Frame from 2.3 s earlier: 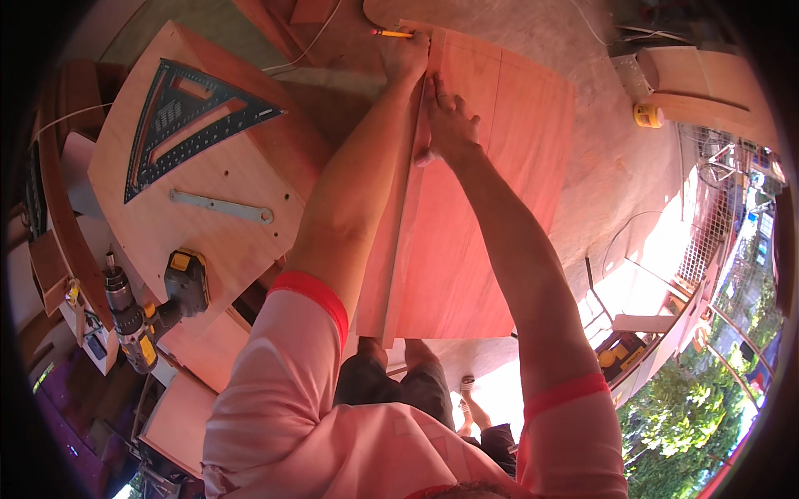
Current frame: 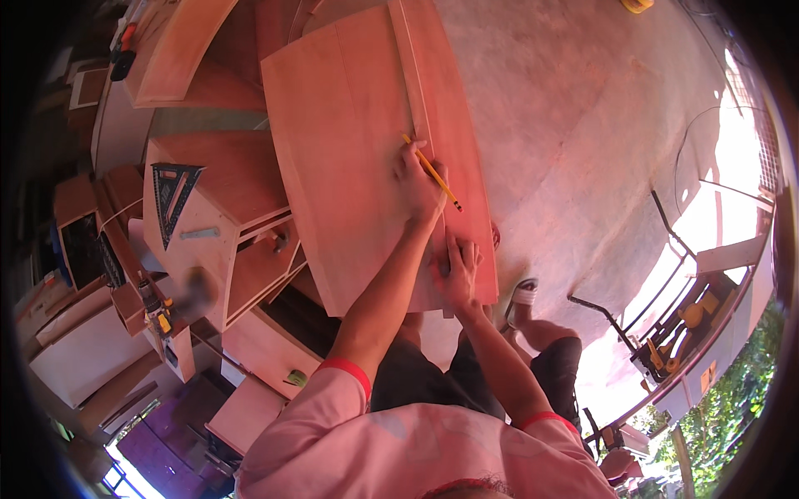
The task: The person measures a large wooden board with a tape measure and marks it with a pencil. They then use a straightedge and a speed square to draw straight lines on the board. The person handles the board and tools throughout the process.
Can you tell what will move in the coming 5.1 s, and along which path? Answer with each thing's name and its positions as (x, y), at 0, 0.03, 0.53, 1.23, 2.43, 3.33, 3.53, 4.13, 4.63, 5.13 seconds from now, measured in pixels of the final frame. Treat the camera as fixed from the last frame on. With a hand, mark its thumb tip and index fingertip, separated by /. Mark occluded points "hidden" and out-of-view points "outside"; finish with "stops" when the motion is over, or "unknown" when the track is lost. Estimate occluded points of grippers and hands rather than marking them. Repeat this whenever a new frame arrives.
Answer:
yellow pencil: (432, 172) (433, 172) (435, 167) (436, 160) (442, 151) (443, 157) stops
long wooden straightedge strip: (422, 140) (423, 140) (422, 137) (430, 161) (436, 169) (429, 147) stops
right hand: (434, 260)/(447, 228) (434, 261)/(448, 228) (435, 258)/(449, 225) (444, 297)/(465, 281) (454, 305)/(462, 302) (453, 300)/(465, 292) stops

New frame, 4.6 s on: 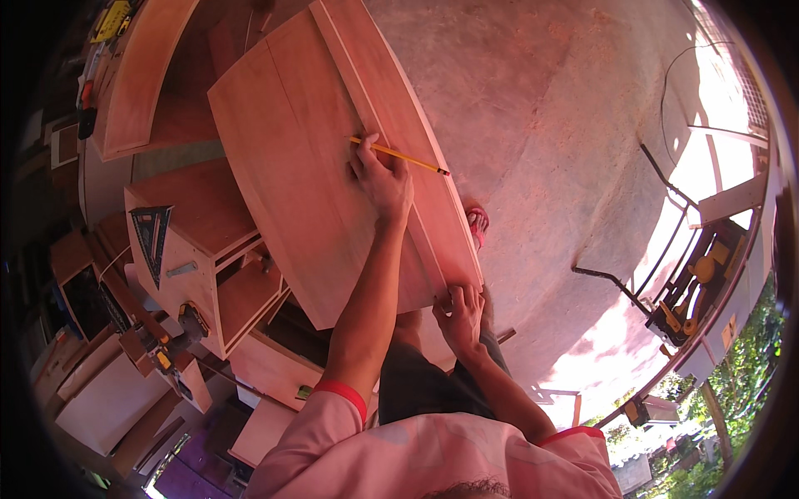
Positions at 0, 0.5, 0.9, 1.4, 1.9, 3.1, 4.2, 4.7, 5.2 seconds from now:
yellow pencil: (399, 155) (399, 153) (396, 150) (394, 150) (398, 153) (401, 156) (395, 145) (398, 140) (397, 180)
long wooden straightedge strip: (381, 143) (382, 143) (388, 162) (389, 161) (382, 149) (383, 149) (384, 154) (382, 151) (388, 161)
left hand: (395, 151)/(375, 136) (396, 151)/(376, 135) (394, 145)/(373, 132) (393, 147)/(371, 134) (396, 148)/(375, 136) (396, 151)/(377, 137) (405, 154)/(368, 130) (406, 155)/(369, 130) (408, 190)/(378, 154)

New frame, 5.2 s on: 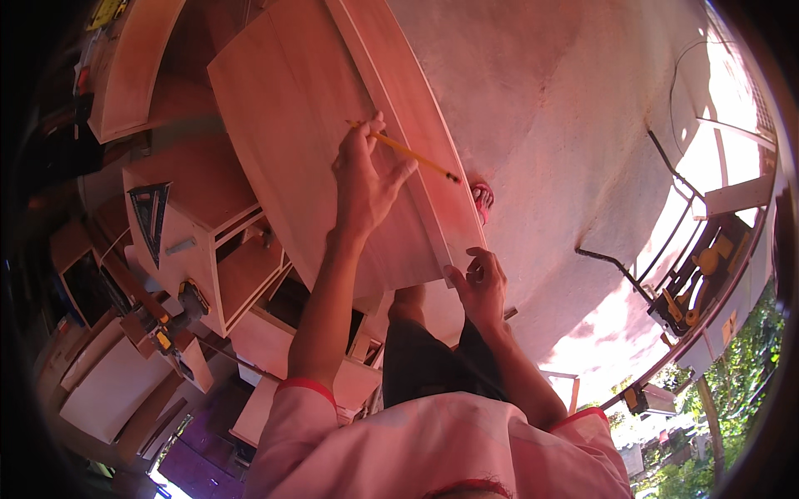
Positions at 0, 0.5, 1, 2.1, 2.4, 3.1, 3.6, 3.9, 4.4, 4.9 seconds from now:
yellow pencil: (403, 150) (502, 169) (429, 46) outside (388, 24) (474, 265) (467, 244) (428, 112) outside (382, 15)
long wooden straightedge strip: (393, 131) (382, 110) (378, 95) (378, 95) (379, 93) (390, 126) (387, 117) (383, 101) stops
left hand: (415, 160)/(384, 122) (420, 175)/(388, 100) (394, 158)/(374, 83) (401, 162)/(373, 83) (398, 161)/(373, 83) (391, 149)/(368, 65) (392, 149)/(370, 67) (398, 155)/(373, 74) stops
right hand: (449, 268)/(468, 248) (519, 201)/(515, 181) (443, 58)/(437, 49) outside (405, 27)/(396, 23) (493, 283)/(485, 268) (487, 263)/(478, 248) (448, 126)/(436, 112) outside (396, 19)/(389, 15)

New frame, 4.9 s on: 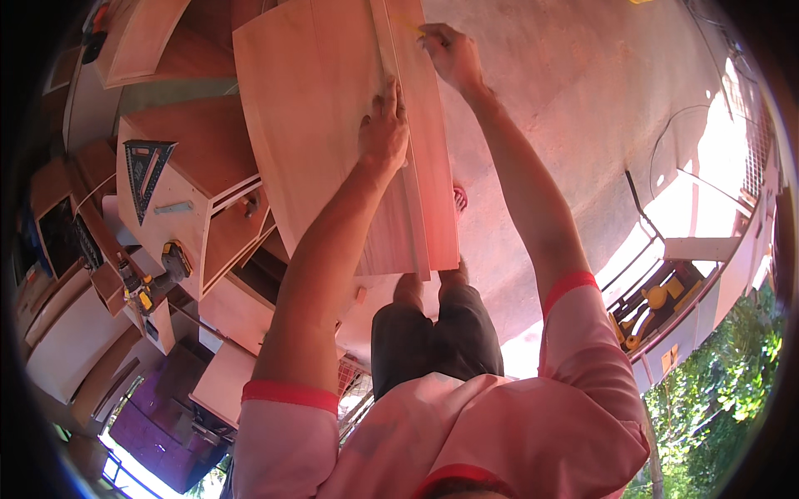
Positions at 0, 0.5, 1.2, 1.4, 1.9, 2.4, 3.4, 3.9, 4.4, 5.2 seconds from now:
yellow pencil: (418, 30) (450, 263) (510, 288) (519, 302) (525, 308) hidden hidden hidden hidden hidden
long wooden straightedge strip: (398, 106) (400, 135) (406, 100) (377, 89) (354, 212) (357, 193) (359, 273) (354, 266) (372, 240) (362, 231)
large plywood board: (345, 120) (345, 120) (345, 120) (345, 120) (345, 120) (345, 120) (345, 120) (345, 120) (345, 120) (346, 136)
left hand: (398, 159)/(395, 86) (399, 153)/(396, 78) (432, 217)/(405, 199) (392, 202)/(378, 196) (358, 305)/(350, 299) (374, 293)/(364, 288) (442, 335)/(441, 336) (450, 308)/(453, 311) (486, 230)/(480, 240) (451, 228)/(453, 257)
right hand: (431, 38)/(424, 30) (467, 279)/(458, 265) (517, 305)/(516, 293) (525, 316)/(525, 304) (538, 313)/(538, 301) unknown

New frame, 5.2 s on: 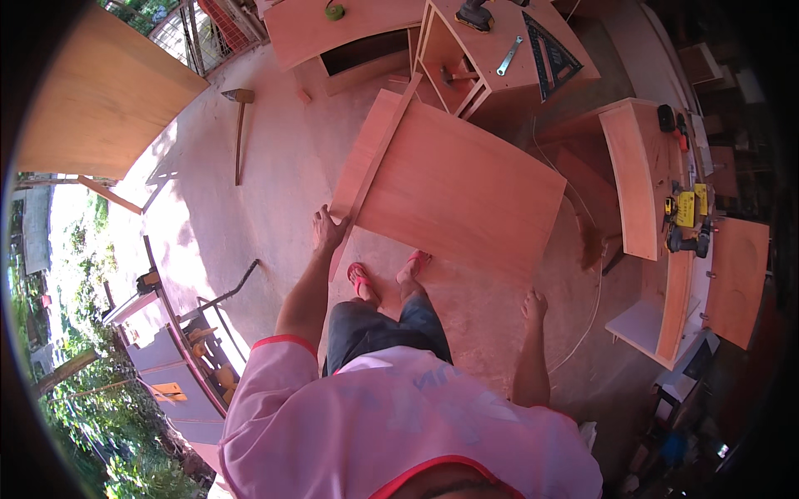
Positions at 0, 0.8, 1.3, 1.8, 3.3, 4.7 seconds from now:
long wooden straightedge strip: (382, 152) (362, 166) (364, 172) (362, 190) (363, 181) (371, 174)
large plywood board: (452, 185) (444, 199) (445, 203) (437, 229) (436, 228) (441, 210)
left hand: (351, 217)/(324, 206) (357, 193)/(327, 185) (355, 205)/(326, 196) (347, 236)/(320, 224) (351, 224)/(325, 206) (359, 208)/(332, 191)
right hand: (530, 287)/(530, 289) (534, 257)/(536, 264) (535, 266)/(538, 275) (528, 294)/(530, 301) (540, 281)/(537, 288) (548, 264)/(542, 274)

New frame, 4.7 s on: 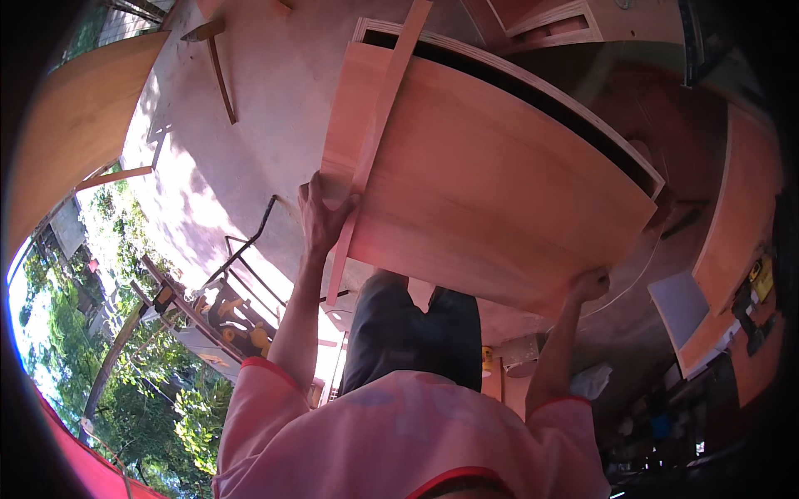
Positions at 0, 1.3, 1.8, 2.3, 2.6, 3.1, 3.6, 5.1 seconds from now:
long wooden straightedge strip: (371, 143) (372, 129) (368, 131) (346, 124) (334, 124) (324, 114) (324, 114) (360, 132)
large plywood board: (483, 178) (497, 154) (492, 149) (495, 167) (498, 163) (499, 153) (505, 159) (494, 154)
left hand: (357, 202)/(318, 174) (375, 177)/(320, 153) (375, 182)/(322, 158) (359, 194)/(311, 175) (348, 209)/(304, 188) (339, 227)/(300, 184) (333, 212)/(306, 188) (333, 213)/(316, 186)
right hand: (607, 267)/(597, 269) (621, 234)/(617, 241) (621, 238)/(614, 241) (599, 258)/(597, 256) (576, 277)/(576, 274) (563, 280)/(576, 274) (556, 283)/(571, 273) (567, 283)/(592, 275)

